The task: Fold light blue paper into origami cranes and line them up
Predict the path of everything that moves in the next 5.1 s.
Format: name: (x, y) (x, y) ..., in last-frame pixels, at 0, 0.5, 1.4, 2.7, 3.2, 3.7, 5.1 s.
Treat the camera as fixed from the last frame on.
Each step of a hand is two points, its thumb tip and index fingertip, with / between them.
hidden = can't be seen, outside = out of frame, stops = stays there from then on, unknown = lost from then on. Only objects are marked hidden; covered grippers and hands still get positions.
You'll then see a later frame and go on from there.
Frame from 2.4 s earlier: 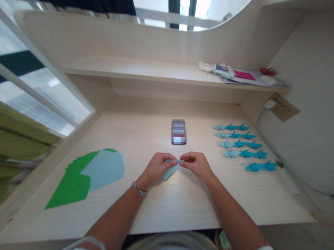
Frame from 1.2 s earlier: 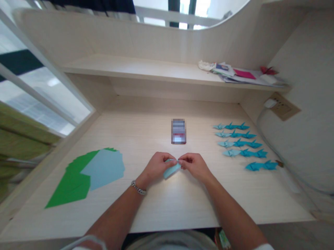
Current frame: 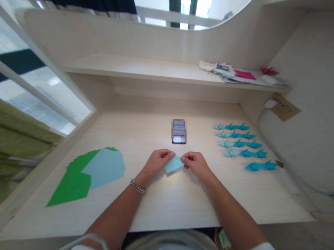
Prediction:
light blue folded origami paper: (174, 165) (176, 167) (173, 171) (178, 162) (176, 164) (177, 158) (177, 162)
left hand: (175, 154)/(176, 158) (177, 159)/(178, 163) (177, 164)/(178, 167) (176, 161)/(177, 160) (175, 159)/(177, 158) (177, 155)/(178, 153) (178, 156)/(180, 155)
right hand: (181, 159)/(181, 162) (181, 162)/(179, 164) (181, 164)/(181, 167) (182, 158)/(182, 160) (182, 160)/(180, 159) (181, 155)/(181, 155) (182, 158)/(180, 154)

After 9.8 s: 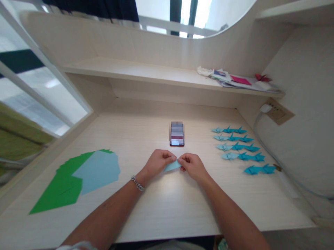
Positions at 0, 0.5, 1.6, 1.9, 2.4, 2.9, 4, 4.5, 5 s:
light blue folded origami paper: (174, 165) (175, 163) (177, 164) (177, 164) (168, 153) (175, 169) (177, 161) (179, 157) (178, 158)
left hand: (177, 158)/(176, 161) (177, 155)/(177, 160) (177, 157)/(178, 161) (178, 158)/(178, 161) (168, 149)/(167, 152) (175, 161)/(177, 163) (173, 156)/(174, 154) (180, 167)/(181, 153) (180, 164)/(181, 151)
right hand: (178, 160)/(179, 164) (179, 158)/(180, 163) (179, 159)/(179, 163) (179, 160)/(179, 163) (187, 160)/(185, 161) (181, 161)/(181, 164) (187, 153)/(186, 156) (186, 151)/(185, 157) (181, 156)/(182, 155)

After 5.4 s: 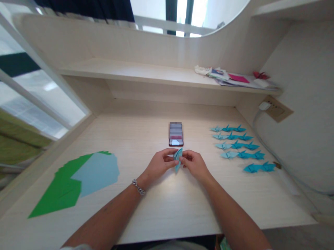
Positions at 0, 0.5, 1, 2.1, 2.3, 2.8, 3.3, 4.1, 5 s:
left hand: (179, 163)/(179, 151) (180, 164)/(181, 152) (176, 154)/(178, 152) (177, 160)/(178, 153) (175, 156)/(175, 151) (174, 154)/(173, 148) (176, 155)/(175, 152) (179, 157)/(179, 150) (179, 156)/(179, 149)
right hand: (180, 159)/(179, 157) (183, 158)/(179, 157) (183, 160)/(178, 153) (180, 159)/(180, 153) (182, 157)/(182, 149) (179, 157)/(182, 151) (181, 154)/(183, 149) (183, 153)/(181, 146) (183, 154)/(179, 148)

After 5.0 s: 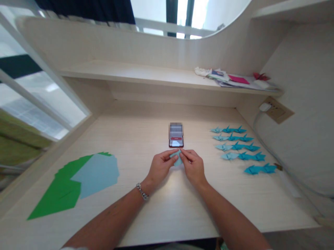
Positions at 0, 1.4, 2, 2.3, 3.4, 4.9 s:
left hand: (179, 158)/(180, 150) (179, 158)/(181, 153) (183, 164)/(181, 156) (182, 163)/(180, 157) (180, 158)/(177, 152) (174, 152)/(174, 157)
right hand: (183, 155)/(179, 149) (184, 152)/(184, 152) (184, 153)/(184, 152) (184, 152)/(182, 151) (180, 155)/(180, 159) (176, 159)/(180, 166)

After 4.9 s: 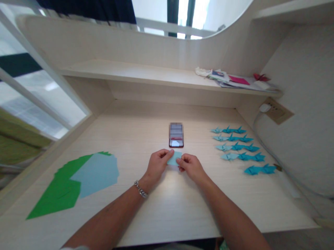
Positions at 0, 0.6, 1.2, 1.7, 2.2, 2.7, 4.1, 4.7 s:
light blue folded origami paper: (175, 158) (176, 162) (177, 165) stops
left hand: (174, 152)/(174, 157) (177, 157)/(176, 156) (177, 161)/(177, 160) (173, 161)/(175, 159) (173, 161)/(174, 159) (173, 163)/(175, 162) (173, 159)/(177, 157) (173, 158)/(176, 154)
right hand: (176, 159)/(180, 166) (179, 158)/(180, 162) (179, 161)/(178, 161) stops

